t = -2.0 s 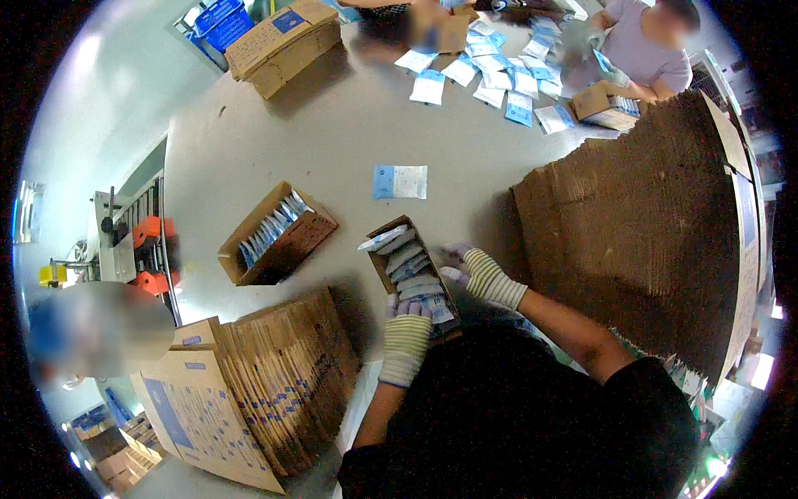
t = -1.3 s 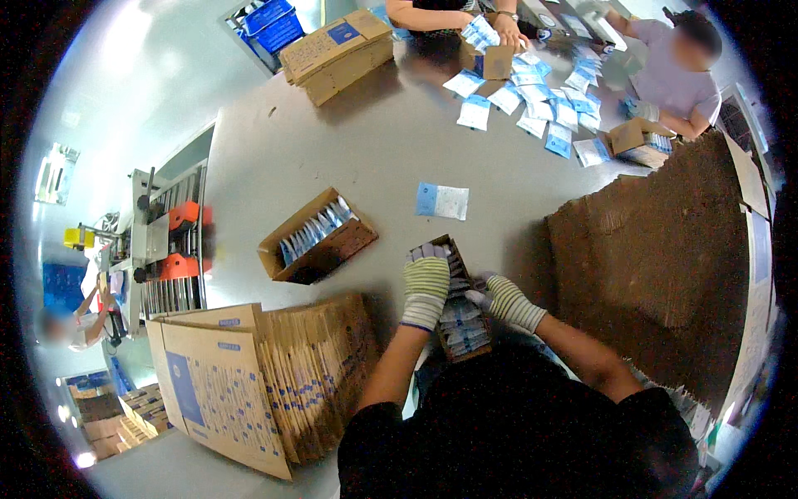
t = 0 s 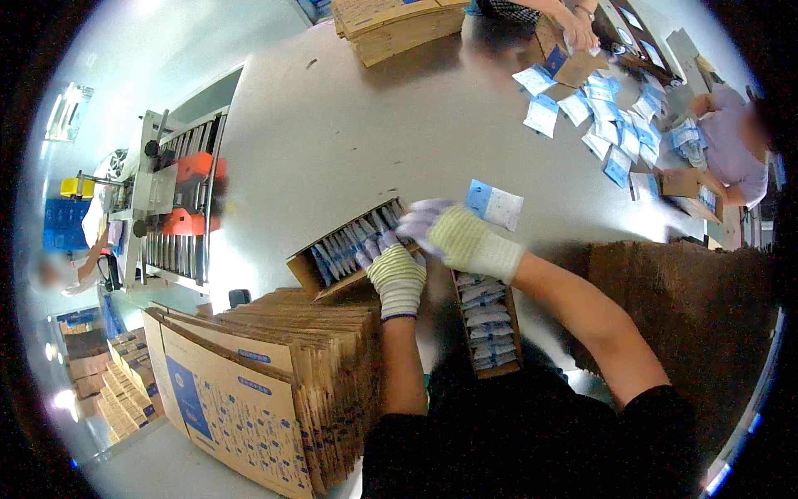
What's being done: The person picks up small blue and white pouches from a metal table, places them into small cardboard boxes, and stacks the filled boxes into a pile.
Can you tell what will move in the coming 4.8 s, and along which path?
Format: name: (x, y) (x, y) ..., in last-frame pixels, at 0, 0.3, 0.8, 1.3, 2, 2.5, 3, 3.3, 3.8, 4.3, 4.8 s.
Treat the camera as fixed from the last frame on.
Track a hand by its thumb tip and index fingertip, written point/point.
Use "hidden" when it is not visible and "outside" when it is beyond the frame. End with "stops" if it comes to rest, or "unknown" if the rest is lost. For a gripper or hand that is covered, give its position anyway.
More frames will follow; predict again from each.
small cardboard box of pouches: (486, 318) (486, 318) (486, 318) (486, 318) (366, 197) (304, 189) stops
small cardboard box of pouches: (353, 249) (351, 248) (353, 251) (352, 232) (247, 185) stops
small cardboard box of pouches: (693, 195) (693, 195) (693, 195) (693, 195) (693, 195) (693, 195) (693, 195) (693, 195) (693, 195) (693, 195) (588, 196)
folding cardboard box with blue label: (224, 402) (224, 402) (224, 402) (224, 402) (224, 402) (224, 402) (224, 402) (217, 399) (271, 441) (475, 376) (483, 293)
left hand: (413, 255)/(395, 239) (397, 264)/(362, 253) (389, 271)/(367, 265) (372, 245)/(369, 244) (439, 324)/(433, 307) (436, 298)/(431, 283) (366, 403)/(328, 371) (288, 376)/(252, 352) outside (457, 435)/(451, 421) (442, 324)/(425, 307)
right hand: (421, 248)/(407, 231) (396, 230)/(393, 222) (396, 231)/(392, 216) (487, 234)/(491, 205) (370, 240)/(368, 233) (436, 221)/(436, 195) (489, 271)/(490, 251) (504, 349)/(504, 335) (524, 356)/(525, 344) (554, 280)/(561, 261) (582, 214)/(582, 203)

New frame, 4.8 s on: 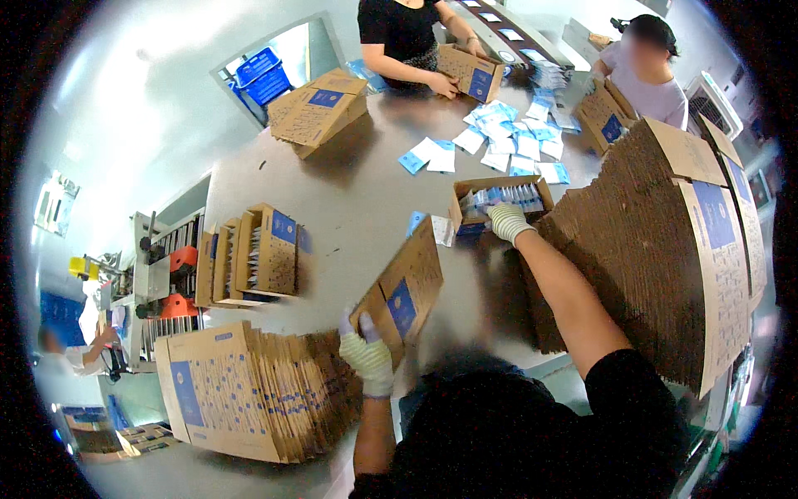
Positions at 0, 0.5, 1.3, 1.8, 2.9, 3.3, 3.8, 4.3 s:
small cardboard box of pouches: (501, 205) (505, 209) (290, 265) stops
folding cardboard box with blue label: (399, 293) (397, 187) (377, 257) (417, 309) (410, 307) (407, 302) (404, 285) (424, 313)
left hand: (364, 316)/(352, 308) (381, 219)/(375, 209) (326, 316)/(313, 307) (346, 321)/(332, 324) (395, 329)/(388, 339) (406, 320)/(392, 315) (407, 324)/(398, 311) (399, 372)/(387, 352)
right hand: (493, 219)/(492, 211) (497, 233)/(499, 227) (455, 212)/(448, 208) (456, 267)/(476, 255) (445, 306)/(445, 289) (421, 288)/(426, 277) (430, 293)/(440, 267) (433, 329)/(428, 326)

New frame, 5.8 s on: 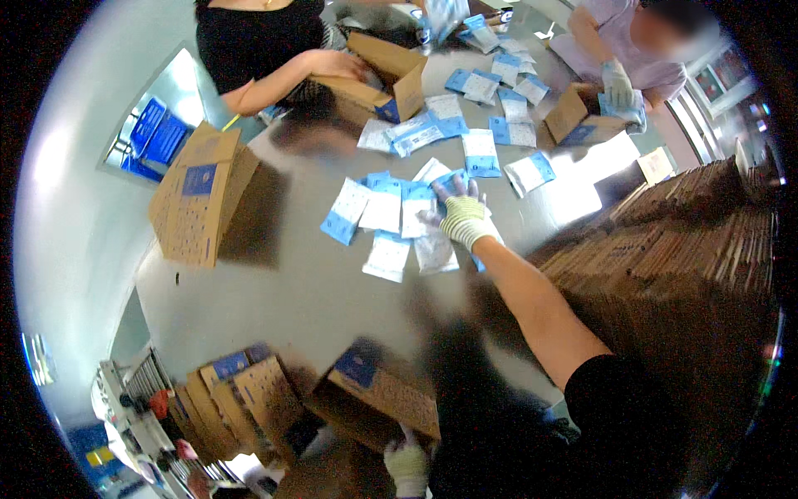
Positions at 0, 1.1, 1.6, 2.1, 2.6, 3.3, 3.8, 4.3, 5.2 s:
folding cardboard box with blue label: (374, 399) (377, 415) (374, 416) (373, 413) (373, 408) (371, 413) (374, 412) (388, 426) (386, 417)
bunch of blue and white pouches: (461, 212) (452, 306) (452, 312) (457, 337) (486, 332) (439, 309) (470, 206) (429, 318) (415, 449)
left hand: (411, 444)/(396, 421) (430, 445)/(414, 427) (427, 444)/(415, 427) (439, 439)/(418, 426) (437, 434)/(418, 418) (434, 437)/(413, 422) (435, 438)/(414, 422) (438, 454)/(429, 437) (456, 446)/(450, 435)
right hand: (423, 218)/(439, 185) (441, 277)/(441, 271) (458, 305)/(457, 297) (453, 336)/(441, 328) (486, 344)/(485, 324) (448, 324)/(452, 293) (471, 203)/(461, 204) (445, 332)/(432, 289) (430, 448)/(409, 445)

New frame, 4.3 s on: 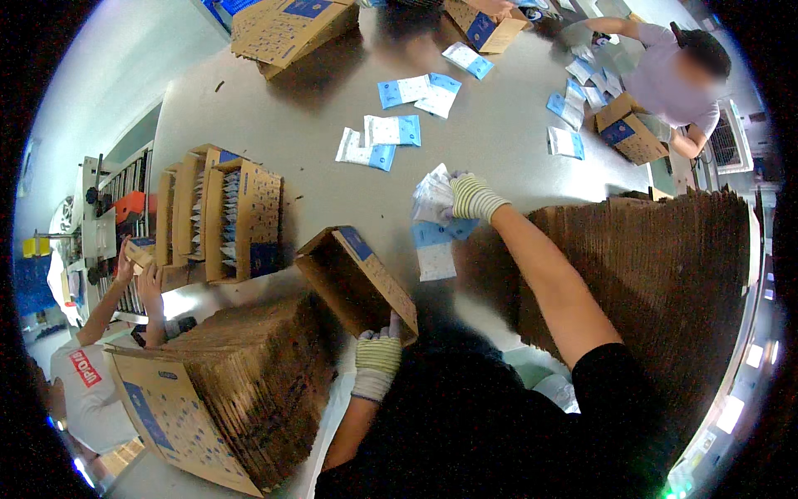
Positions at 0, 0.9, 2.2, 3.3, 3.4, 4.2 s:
folding cardboard box with blue label: (357, 284) (361, 270) (384, 301) stops
bunch of blue and white pouches: (439, 203) (374, 316) hidden hidden hidden hidden
bunch of blue and white pouches: hidden (427, 264) (440, 245) (346, 158) (345, 165) (380, 175)
left hand: (391, 338)/(392, 312) (413, 335)/(411, 321) (419, 321)/(413, 319) (421, 326)/(413, 318) stops
right hand: (448, 219)/(451, 182) (392, 318)/(374, 304) (446, 248)/(433, 226) (362, 183)/(366, 172) (366, 188)/(369, 175) (390, 178)/(394, 177)

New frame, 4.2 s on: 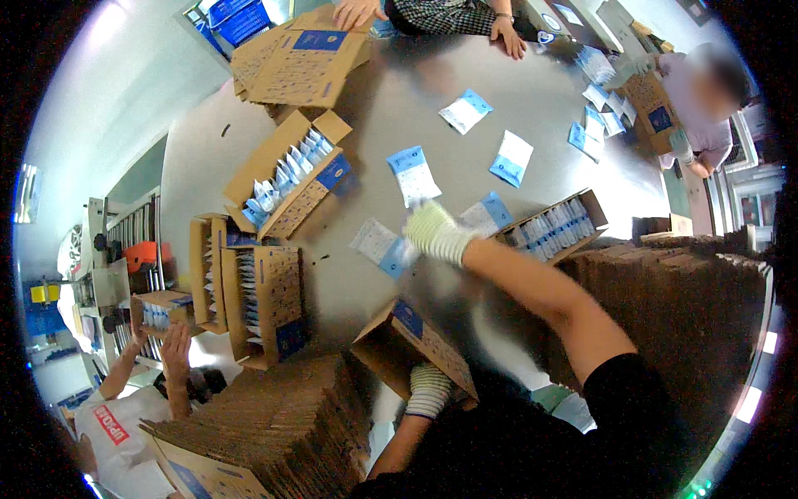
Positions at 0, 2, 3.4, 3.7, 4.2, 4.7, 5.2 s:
folding cardboard box with blue label: (413, 354) (409, 355) (446, 360) (428, 331) (445, 369) (415, 358) (412, 356)
small cardboard box of pouches: (549, 230) (549, 230) (549, 230) (549, 230) (549, 230) (514, 218) (313, 267)
bunch of blue and white pouches: (405, 237) (406, 245) (408, 351) (431, 376) (454, 376) (431, 393) hidden
left hand: (453, 373)/(444, 364) (450, 374)/(438, 357) (462, 362)/(458, 349) (461, 352)/(454, 336) (456, 328)/(457, 316) (434, 355)/(428, 354) (437, 346)/(429, 332)
right hand: (414, 235)/(417, 232) (413, 250)/(410, 235) (408, 358)/(384, 337) (447, 361)/(441, 343) (465, 349)/(456, 326) (464, 261)/(467, 254) (314, 300)/(300, 281)

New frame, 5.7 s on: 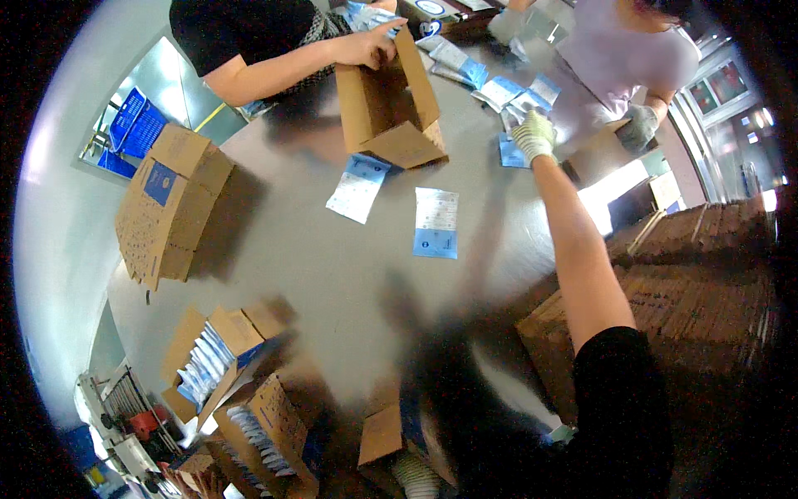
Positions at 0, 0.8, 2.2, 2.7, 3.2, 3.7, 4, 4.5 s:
bunch of blue and white pouches: (521, 131) (452, 298) (445, 380) (436, 408) (404, 337) (371, 330) (463, 422) (425, 492)
left hand: (420, 444)/(413, 439) (425, 445)/(421, 443) (430, 445)/(421, 441) (412, 446)/(406, 443) (413, 452)/(406, 448) (411, 445)/(400, 442) (416, 428)/(408, 424) (409, 424)/(402, 417)
right hand: (512, 121)/(526, 106) (435, 319)/(445, 282) (438, 368)/(429, 360) (426, 417)/(421, 407) (390, 337)/(395, 323) (374, 343)/(388, 318) (448, 423)/(453, 409) (445, 474)/(448, 451)

